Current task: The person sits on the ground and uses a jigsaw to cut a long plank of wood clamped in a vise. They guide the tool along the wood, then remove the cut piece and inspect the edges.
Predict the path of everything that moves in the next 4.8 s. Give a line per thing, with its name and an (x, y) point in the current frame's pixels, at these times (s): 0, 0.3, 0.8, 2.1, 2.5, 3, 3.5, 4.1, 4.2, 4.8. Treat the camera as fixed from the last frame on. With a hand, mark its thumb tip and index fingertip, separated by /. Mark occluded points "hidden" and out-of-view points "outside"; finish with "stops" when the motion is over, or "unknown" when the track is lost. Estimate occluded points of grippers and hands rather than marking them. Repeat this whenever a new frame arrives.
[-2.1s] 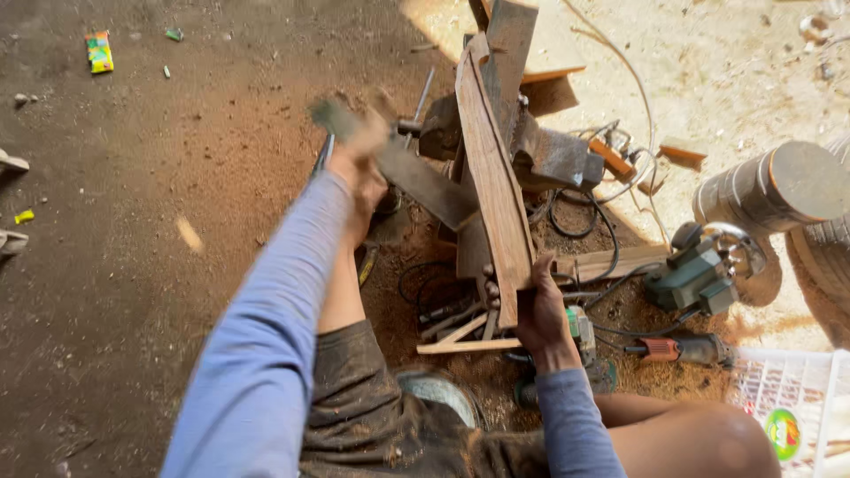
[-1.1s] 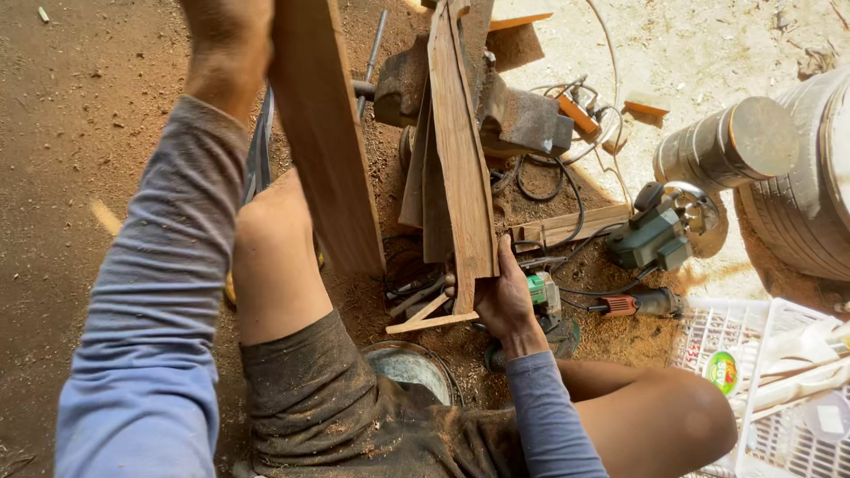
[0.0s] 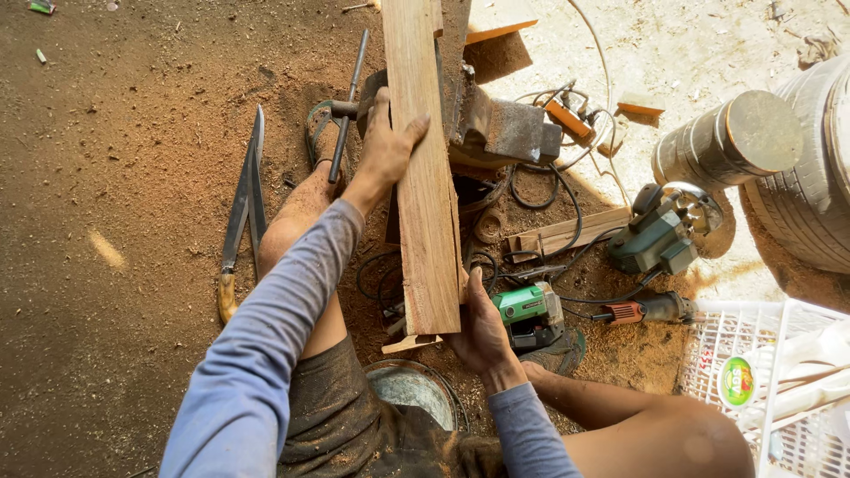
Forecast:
rectangular wooden plank, one pale face and one dark face: (422, 153) (425, 156) (444, 172) (383, 176) (377, 170) (387, 164) (382, 174) (382, 168) (372, 167) (395, 163)
curved brown wooden sheath half: (453, 193) (446, 207) hidden (535, 157) (503, 159) stops
curved wooden sheath half with dark weathered back and green tip: (423, 206) (423, 206) (423, 206) (423, 206) (423, 206) (426, 159) (424, 170) (431, 164) (422, 155) (434, 154)
left hand: (422, 110)/(379, 85) (423, 118)/(390, 85) (436, 112)/(406, 85) (404, 134)/(351, 97) (383, 122)/(346, 91) (385, 130)/(363, 103) (371, 130)/(397, 134) (351, 117)/(381, 118) (344, 111)/(376, 109) (367, 119)/(414, 112)
right hand: (479, 274)/(441, 262) (470, 273)/(435, 267) (482, 269)/(441, 263) (513, 260)/(539, 243) (424, 275)/(466, 233) (451, 281)/(440, 239) (448, 297)/(426, 257) (446, 274)/(442, 242) (430, 283)/(441, 235) (407, 308)/(444, 231)

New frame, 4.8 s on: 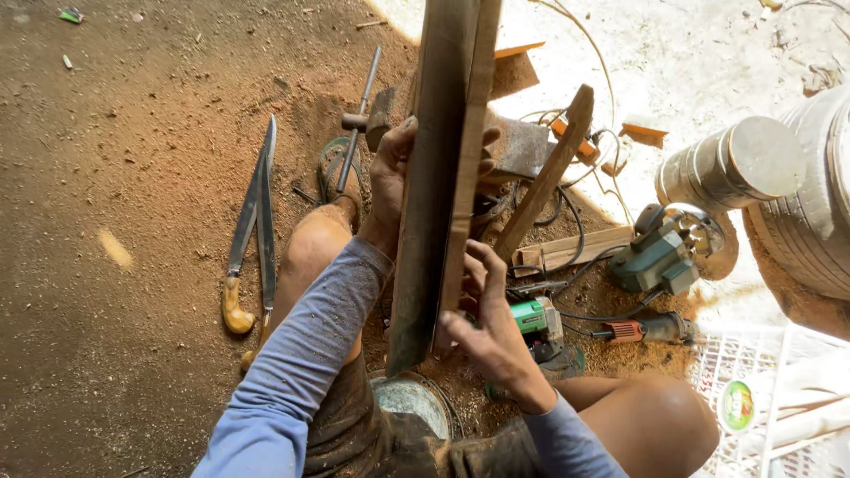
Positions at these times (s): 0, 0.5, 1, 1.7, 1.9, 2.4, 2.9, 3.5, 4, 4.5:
rectangular wooden plank, one pale face and one dark face: (432, 173) (454, 194) (475, 199) (467, 200) (472, 201) (481, 218) (483, 219) (487, 144) (417, 117) (506, 156)
curved wooden sheath half with dark weathered back and green tip: (469, 166) (516, 202) (514, 201) (488, 194) (492, 195) (504, 219) (508, 219) (511, 138) (476, 159) (446, 177)
left hand: (408, 130)/(453, 125) (433, 138)/(457, 136) (458, 140)/(478, 145) (481, 151)/(477, 152) (486, 151)/(478, 144) (502, 153)/(466, 141) (504, 162)/(469, 153) (478, 174)/(474, 141) (419, 155)/(417, 139) (407, 133)/(433, 129)
right hand: (438, 313)/(475, 240) (541, 275)/(501, 266) (523, 283)/(489, 261) (482, 296)/(481, 259) (488, 294)/(485, 258) (511, 282)/(488, 253) (512, 275)/(487, 254) (473, 299)/(471, 260) (456, 299)/(503, 223) (497, 277)/(507, 241)

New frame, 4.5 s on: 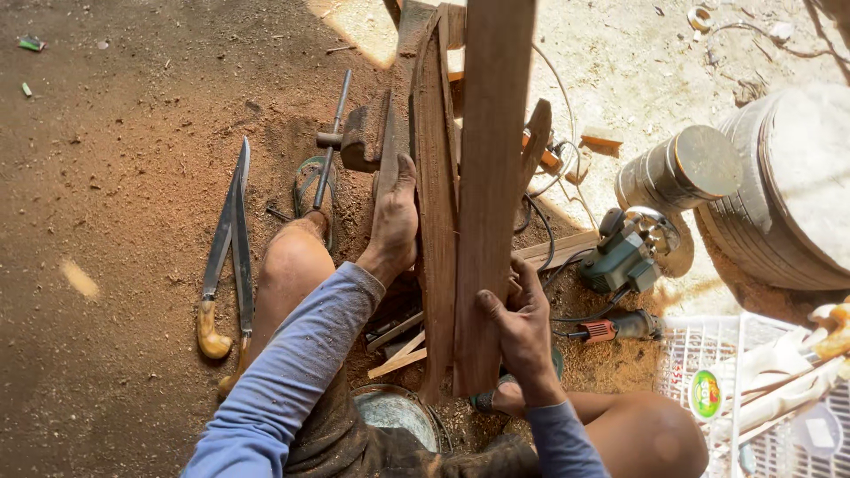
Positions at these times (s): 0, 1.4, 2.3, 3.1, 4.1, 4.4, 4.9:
rectangular wooden plank, one pale face and one dark face: (491, 179) (465, 245) (431, 165) (443, 222) (556, 236) (510, 286) (448, 193)
curved wooden sheath half with dark weathered back and green tip: (434, 199) hidden (412, 160) (427, 221) (562, 243) (517, 281) (429, 194)
left hand: (397, 159)/(422, 154) (455, 178)/(425, 153) (445, 164)/(447, 160) (400, 126)/(416, 114) (514, 298)/(527, 319) (491, 288)/(475, 250) (422, 123)/(412, 112)
right hand: (486, 297)/(495, 261) (460, 287)/(495, 241) (423, 297)/(457, 244) (540, 284)/(477, 266) (625, 241)/(648, 225) (567, 243)/(573, 223) (464, 355)/(476, 285)

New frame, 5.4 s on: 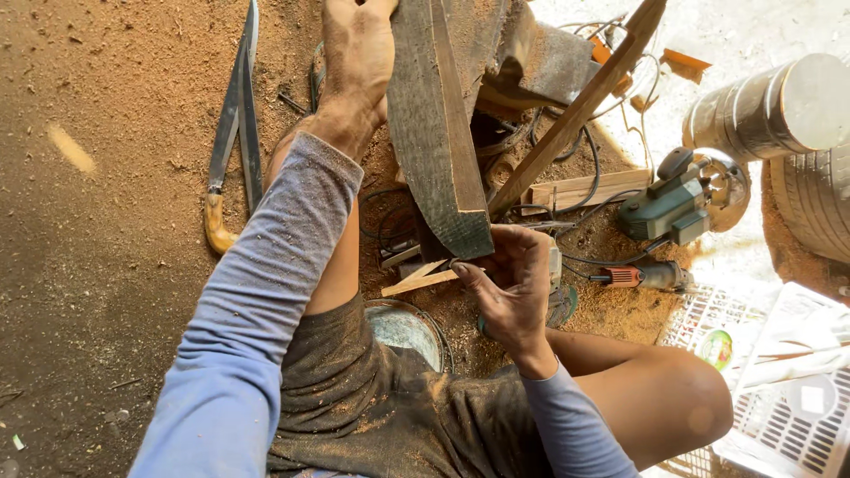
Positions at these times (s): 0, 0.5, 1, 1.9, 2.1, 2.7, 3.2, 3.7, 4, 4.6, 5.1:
rectangular wooden plank, one pale face and one dark face: (454, 93) (454, 95) (448, 73) (400, 9) (398, 12) (401, 37) (429, 40) outside outside (407, 37) (439, 118)
curved wooden sheath half with dark weathered back and green tip: (422, 93) (424, 95) (430, 74) (391, 13) (389, 15) (404, 36) (453, 34) outside outside (395, 29) (411, 119)
left hand: outside outside outside outside outside outside (376, 44)/(451, 4) (322, 16)/outside (319, 7)/outside (411, 43)/(417, 52) (404, 77)/(415, 74)
right hand: (459, 266)/(492, 231) (461, 270)/(494, 241) (461, 263)/(453, 237) (452, 264)/(447, 234) (451, 265)/(446, 235) (448, 271)/(445, 237) (490, 275)/(470, 236) (472, 256)/(465, 215) (451, 263)/(448, 226) (450, 245)/(443, 212) (488, 268)/(488, 260)

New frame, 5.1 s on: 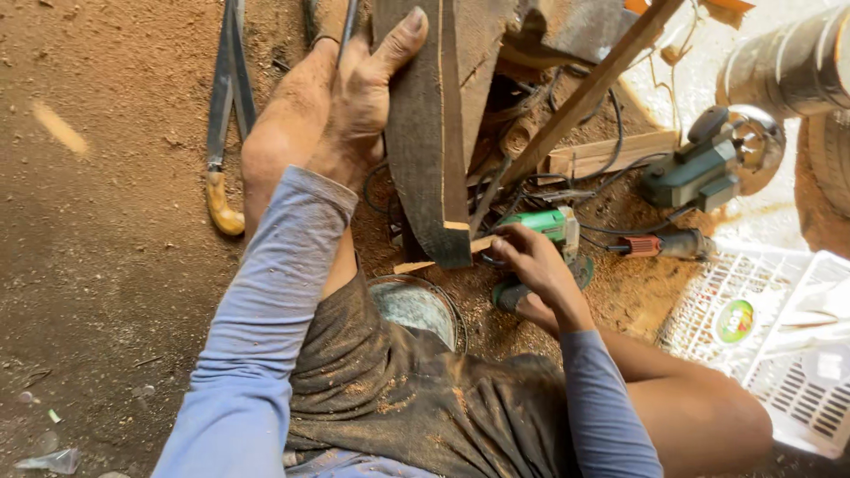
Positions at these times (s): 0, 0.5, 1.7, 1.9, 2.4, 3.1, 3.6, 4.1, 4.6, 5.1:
rectangular wooden plank, one pale face and one dark face: (449, 86) (369, 81) (437, 97) (430, 108) (391, 119) (414, 104) (441, 32) (441, 29) (438, 41) (429, 67)
curved wooden sheath half with dark weathered back and green tip: (417, 86) (344, 81) (412, 96) (401, 100) (362, 123) (377, 106) (417, 16) (432, 9) (423, 25) (422, 60)
green electric jigsaw: (545, 232) (545, 232) (596, 223) (655, 232) (592, 244) (574, 222) stops
short pencil: hidden hidden hidden hidden hidden hidden (517, 239) (521, 24) (461, 87) (447, 254)
left hand: (410, 39)/(422, 32) (331, 11)/outside (403, 45)/(416, 31) (394, 48)/(405, 33) (298, 51)/(297, 16) (344, 67)/(348, 25) (415, 42)/(425, 38) (425, 89)/(435, 66) (421, 84)/(433, 70) (429, 76)/(438, 78)
right hand: (495, 245)/(496, 236) (472, 244)/(474, 242) (587, 239)/(594, 242) (649, 254)/(652, 256) (591, 271)/(594, 275) (481, 256)/(480, 256) (530, 215)/(534, 220) (519, 24)/(521, 10) (458, 100)/(459, 87) (447, 258)/(443, 246)

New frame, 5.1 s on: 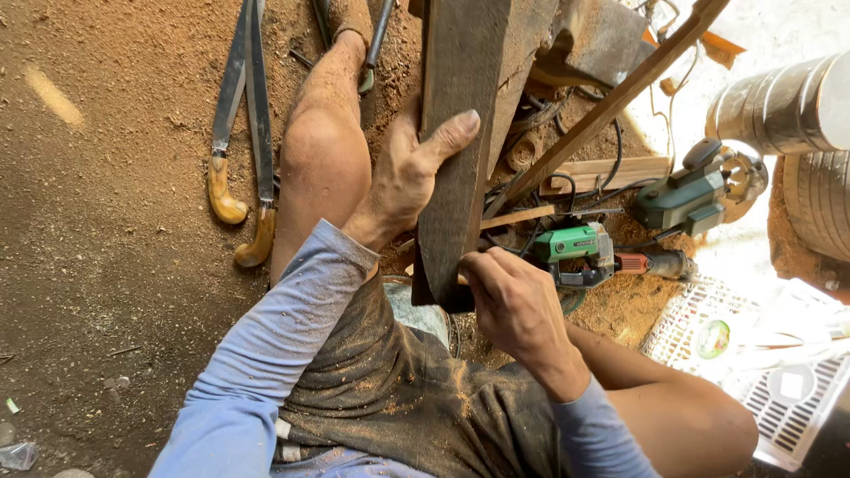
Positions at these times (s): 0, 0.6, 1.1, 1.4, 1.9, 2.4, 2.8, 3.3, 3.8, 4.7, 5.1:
rectangular wooden plank, one pale face and one dark face: (465, 106) (434, 114) (428, 124) (430, 124) (428, 126) outside (477, 243) (452, 231) (463, 237) (485, 218) (487, 194)
curved wooden sheath half with dark weathered back and green tip: (460, 100) (437, 102) (439, 124) (439, 124) (437, 126) outside (506, 308) (538, 368) (513, 333) (473, 241) (438, 220)
short pencil: (467, 272) (551, 271) (490, 315) (473, 283) (447, 254) (543, 268) (570, 214) (556, 245) (561, 238) hidden hidden
left hand: (468, 117)/(468, 114) (452, 105)/(443, 116) (435, 77)/(390, 56) (435, 80)/(408, 59) (436, 83)/(409, 53) (428, 161)/(421, 115) (386, 213)/(390, 184) (376, 172)/(378, 169) (376, 186)/(390, 172) (405, 221)/(406, 197) (411, 231)/(419, 200)
right hand: (467, 276)/(464, 265) (532, 265)/(537, 255) (483, 316)/(494, 304) (468, 288)/(478, 276) (448, 274)/(453, 263) (538, 272)/(548, 262) (579, 255)/(569, 224) (558, 287)/(551, 255) (570, 290)/(553, 249) (484, 266)/(582, 224) (456, 261)/(556, 226)

